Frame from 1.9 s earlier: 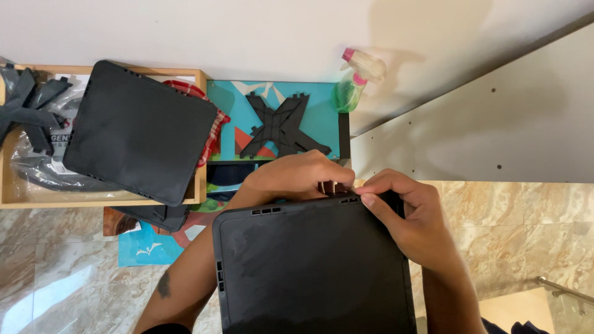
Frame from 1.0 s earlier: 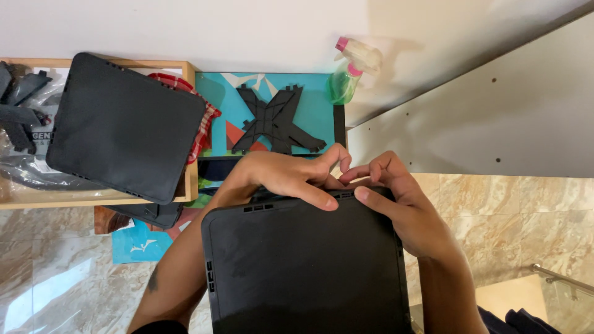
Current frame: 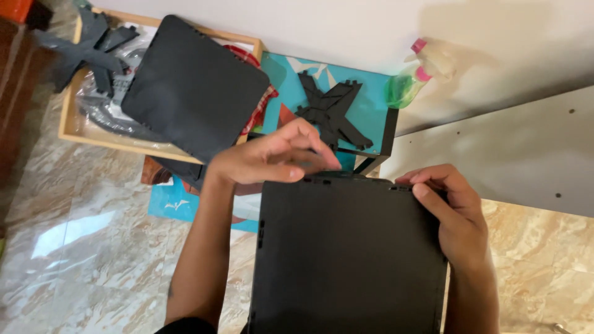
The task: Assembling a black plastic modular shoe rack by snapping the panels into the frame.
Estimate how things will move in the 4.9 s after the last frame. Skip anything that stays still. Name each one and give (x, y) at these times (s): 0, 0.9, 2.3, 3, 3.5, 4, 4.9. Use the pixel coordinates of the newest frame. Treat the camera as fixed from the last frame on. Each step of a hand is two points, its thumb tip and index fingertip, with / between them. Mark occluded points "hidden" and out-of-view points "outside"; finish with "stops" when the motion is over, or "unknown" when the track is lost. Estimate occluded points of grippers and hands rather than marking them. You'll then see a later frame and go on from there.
black plastic shoe rack: (348, 260) (343, 277) (336, 283) (333, 264) (336, 285) (328, 289) outside
left hand: (300, 175)/(317, 151) (287, 171)/(289, 147) (222, 279)/(223, 229) (218, 243)/(243, 208) (241, 313)/(232, 223) (218, 289)/(217, 232) (144, 195)/(151, 192)
right hand: (420, 190)/(416, 181) (459, 173)/(421, 162) (414, 275)/(429, 238) (412, 280)/(428, 242) (424, 291)/(436, 251) (403, 307)/(446, 278) (182, 231)/(188, 229)

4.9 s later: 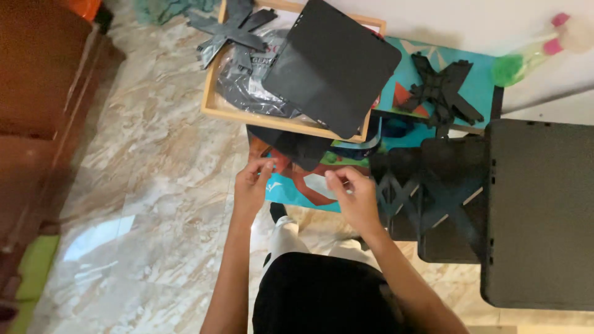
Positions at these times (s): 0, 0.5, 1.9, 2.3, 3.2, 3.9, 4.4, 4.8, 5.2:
black plastic shoe rack: (529, 212) (529, 212) (529, 212) (529, 212) (504, 196) (461, 194) (461, 196) (461, 198) (466, 196)
black X-shaped brace: (440, 90) (440, 90) (398, 131) (517, 179) outside outside outside (574, 211) outside
left hand: (271, 165)/(275, 163) (332, 113)/(332, 115) (312, 160)/(305, 145) (404, 197)/(399, 185) (569, 150)/outside (577, 158)/(550, 156) (576, 165)/(546, 162) (567, 162)/(542, 158) (567, 156)/(545, 157)
right hand: (326, 179)/(328, 179) (362, 78)/(401, 69) (387, 176)/(409, 147) (502, 228)/(521, 185) outside outside (591, 209)/(579, 213) (589, 198)/outside outside

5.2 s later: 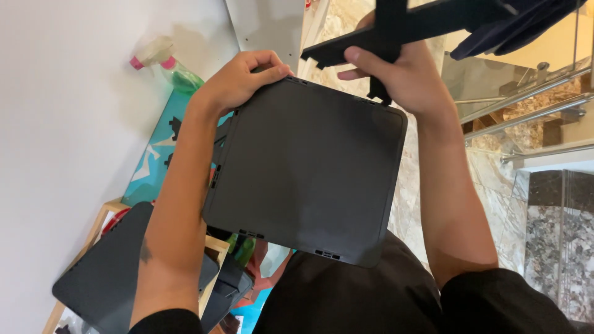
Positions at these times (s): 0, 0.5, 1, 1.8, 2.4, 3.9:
black plastic shoe rack: (304, 172) (310, 171) (326, 143) (323, 155) (313, 155) (293, 157)
black X-shaped brace: (388, 35) (415, 49) (398, 89) (394, 95) (394, 97) (391, 105)
left hand: (287, 70)/(285, 80) (283, 84)/(284, 83) (334, 119)/(336, 105) (342, 125)/(336, 128) (322, 104)/(325, 102) (282, 89)/(276, 93)
right hand: (351, 55)/(357, 31) (378, 63)/(375, 44) (366, 103)/(362, 91) (365, 111)/(359, 100) (363, 123)/(357, 100) (369, 128)/(359, 107)

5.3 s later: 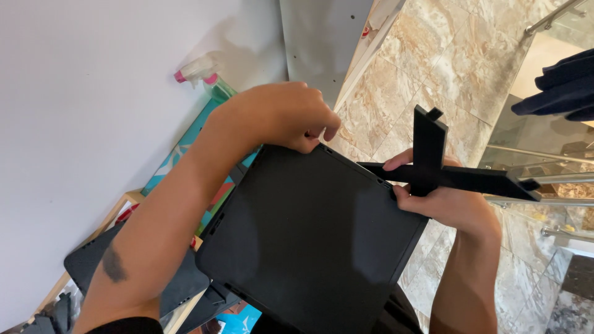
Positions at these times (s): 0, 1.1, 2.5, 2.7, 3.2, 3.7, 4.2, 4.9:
black plastic shoe rack: (311, 237) (309, 229) (317, 219) (332, 212) (333, 200) (315, 214) (305, 217) (302, 218)
black X-shaped brace: (427, 177) (387, 120) (407, 118) (426, 105) (448, 112) (391, 107) (376, 106) (380, 120)
left hand: (309, 138)/(320, 139) (302, 114)/(319, 122) (290, 123)/(307, 108) (291, 133)/(302, 96) (289, 140)/(284, 101) (280, 136)/(280, 103) (301, 116)/(309, 114) (308, 114)/(308, 119)
right hand: (396, 192)/(390, 171) (348, 133)/(349, 117) (359, 130)/(366, 111) (378, 123)/(387, 96) (412, 122)/(447, 78) (373, 114)/(359, 94) (345, 122)/(346, 101) (349, 130)/(348, 114)

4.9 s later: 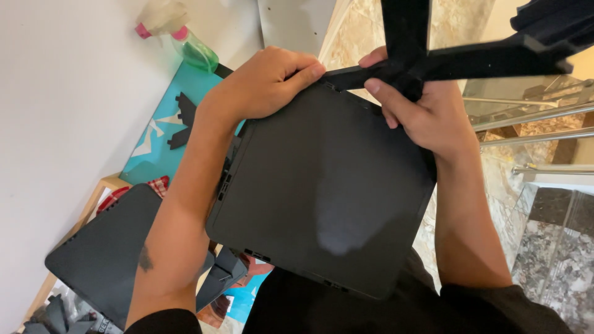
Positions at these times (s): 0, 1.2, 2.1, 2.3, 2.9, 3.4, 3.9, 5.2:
black plastic shoe rack: (320, 190) (321, 186) (311, 184) (312, 183) (317, 187) (331, 185) (344, 190) (323, 185)
black X-shaped brace: (407, 68) (396, 69) (365, 61) (362, 54) (363, 71) (379, 75) (413, 87) (389, 63)
left hand: (320, 71)/(316, 78) (327, 78)/(334, 65) (352, 103)/(361, 63) (383, 87)/(383, 78) (382, 98)/(384, 77) (395, 101)/(396, 90) (331, 74)/(324, 85) (254, 127)/(248, 114)
right hand: (369, 84)/(368, 66) (395, 98)/(372, 70) (397, 106)/(385, 103) (397, 107)/(385, 102) (405, 106)/(387, 117) (410, 110)/(383, 111) (422, 74)/(356, 61) (479, 47)/(458, 38)

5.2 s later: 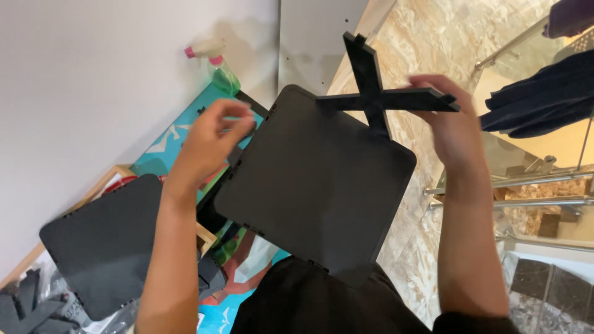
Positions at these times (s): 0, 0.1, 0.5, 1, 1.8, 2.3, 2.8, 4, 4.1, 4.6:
black plastic shoe rack: (316, 184) (316, 184) (316, 184) (316, 184) (316, 184) (316, 184) (316, 184) (305, 156) (302, 149) (290, 153)
black X-shaped brace: (202, 132) (202, 132) (202, 132) (202, 132) (176, 114) (77, 151) (142, 79) (219, 65) (216, 70) (189, 63)
left hand: (250, 121)/(247, 113) (199, 135)/(205, 140) (184, 227)/(199, 229) (177, 187)/(173, 186) (166, 130)/(162, 113) (35, 137)/(16, 136) (123, 52)/outside (221, 115)/(224, 102) (215, 116)/(214, 103) (187, 108)/(173, 91)
right hand: (429, 87)/(415, 79) (460, 113)/(458, 117) (233, 292)/(221, 294) (202, 184)/(200, 172) (175, 201)/(167, 184) (204, 224)/(191, 208) (231, 135)/(203, 101) (341, 186)/(304, 136) (371, 210)/(319, 166) outside

